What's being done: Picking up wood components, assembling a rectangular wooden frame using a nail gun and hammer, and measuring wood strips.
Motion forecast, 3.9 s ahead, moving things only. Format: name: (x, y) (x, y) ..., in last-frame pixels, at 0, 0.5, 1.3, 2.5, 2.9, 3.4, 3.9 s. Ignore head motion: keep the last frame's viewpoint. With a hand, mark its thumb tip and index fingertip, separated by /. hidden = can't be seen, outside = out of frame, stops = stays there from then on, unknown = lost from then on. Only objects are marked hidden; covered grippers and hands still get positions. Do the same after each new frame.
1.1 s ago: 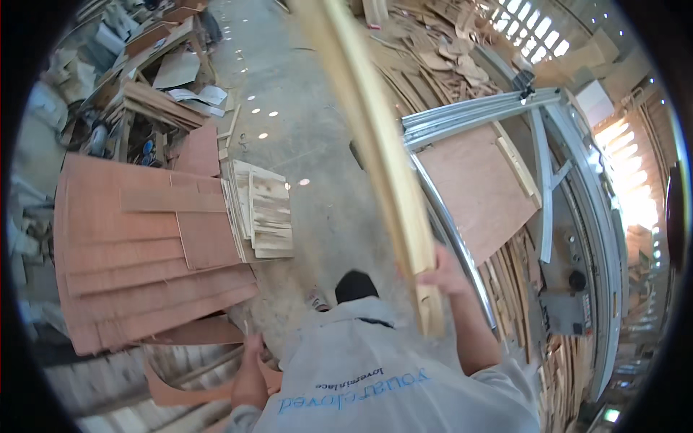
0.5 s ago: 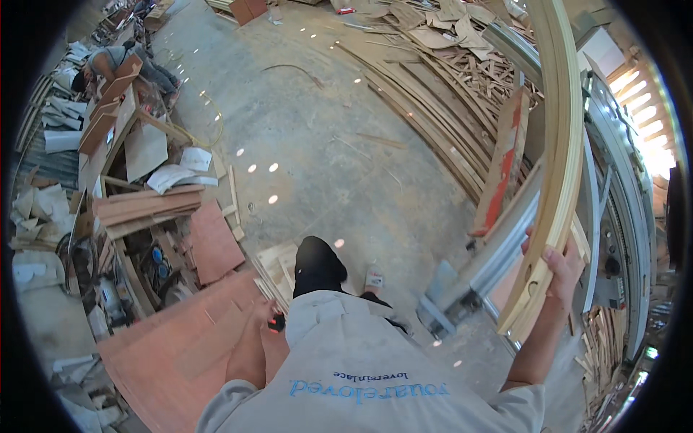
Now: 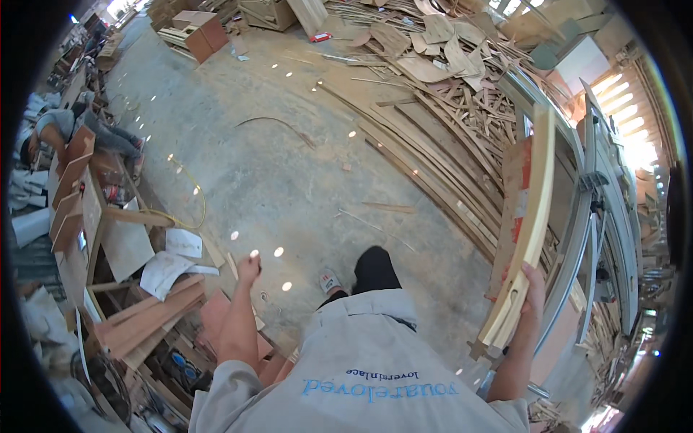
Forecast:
bundle of long pale wood strips: (535, 222) (401, 116) (346, 14) outside outside stops
red and black tape measure: (256, 261) (222, 174) outside outside outside outside outside
left hand: (252, 259)/(250, 265) (221, 163)/(221, 172) outside outside outside outside outside
right hand: (522, 261)/(513, 258) (407, 141)/(406, 152) (347, 35)/(347, 40) outside outside outside outside

